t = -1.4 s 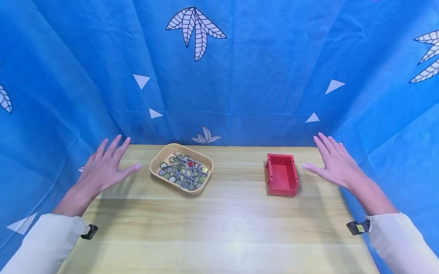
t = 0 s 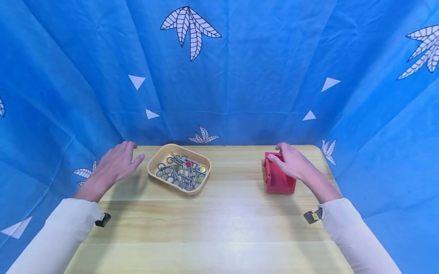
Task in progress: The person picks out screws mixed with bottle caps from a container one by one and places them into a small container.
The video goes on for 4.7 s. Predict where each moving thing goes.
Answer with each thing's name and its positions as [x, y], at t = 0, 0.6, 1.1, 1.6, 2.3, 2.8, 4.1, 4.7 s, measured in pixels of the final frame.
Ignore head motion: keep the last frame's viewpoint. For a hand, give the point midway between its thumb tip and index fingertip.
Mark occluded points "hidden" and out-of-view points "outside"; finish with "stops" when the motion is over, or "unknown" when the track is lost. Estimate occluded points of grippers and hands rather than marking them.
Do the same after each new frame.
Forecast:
beige tray of screws and bottle caps: [179, 169] [179, 169] [179, 169] [179, 169] [179, 169] [180, 169] [181, 170] [188, 171]
left hand: [135, 151] [142, 157] [146, 157] [148, 159] [147, 161] [147, 162] [148, 166] [154, 171]
right hand: [271, 154] [250, 162] [238, 168] [225, 174] [210, 177] [204, 179] [206, 182] [214, 179]

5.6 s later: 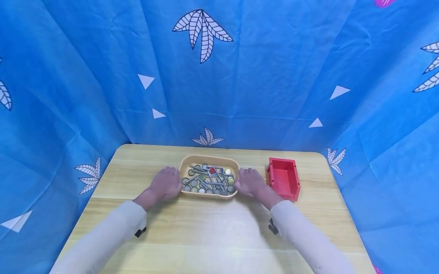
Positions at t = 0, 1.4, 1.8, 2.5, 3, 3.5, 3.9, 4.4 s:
left hand: [174, 182] [182, 188] stops
right hand: [237, 180] [244, 175] [230, 178] [224, 187] [225, 187] [227, 184] [228, 182] [231, 180]

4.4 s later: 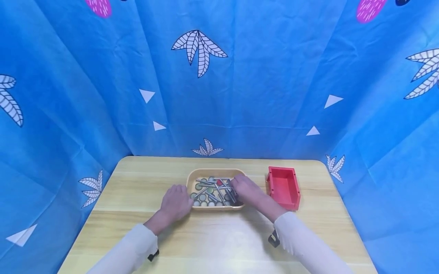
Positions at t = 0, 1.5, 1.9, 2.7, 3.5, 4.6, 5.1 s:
long silver screw: [228, 185] [253, 180] [259, 178] [275, 176] [281, 174] [279, 180] [278, 183]
right hand: [231, 188] [254, 183] [262, 181] [278, 180] [285, 176] [279, 183] [278, 187]

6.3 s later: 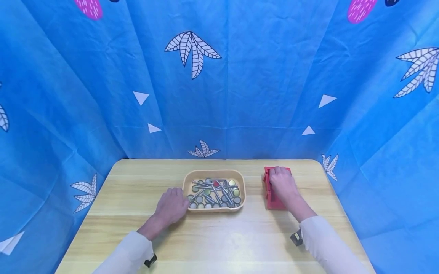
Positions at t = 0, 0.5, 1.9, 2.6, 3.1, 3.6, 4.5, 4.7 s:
right hand: [273, 176] [262, 178] [225, 187] [223, 190] [223, 192] [224, 190] [230, 184] [232, 185]

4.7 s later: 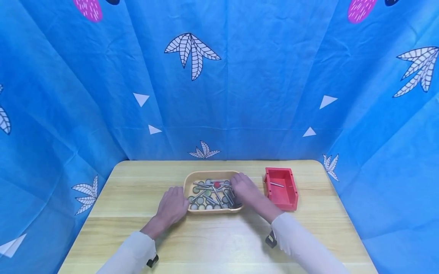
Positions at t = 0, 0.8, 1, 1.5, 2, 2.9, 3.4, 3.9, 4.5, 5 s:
long silver screw: [228, 186] [239, 185] [243, 184] [252, 182] [261, 181] [274, 179] stops
right hand: [232, 186] [243, 187] [246, 187] [255, 186] [263, 185] [277, 183] [282, 183] [278, 187] [275, 192] [274, 193]

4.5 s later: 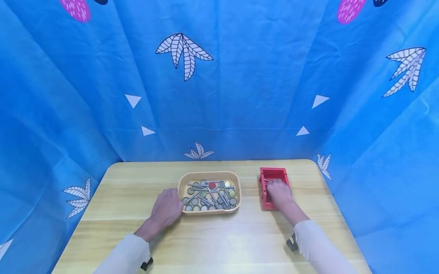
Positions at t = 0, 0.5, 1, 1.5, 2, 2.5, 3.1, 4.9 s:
right hand: [269, 191] [269, 192] [272, 180] [255, 174] [235, 182] [222, 194] [219, 201] unknown

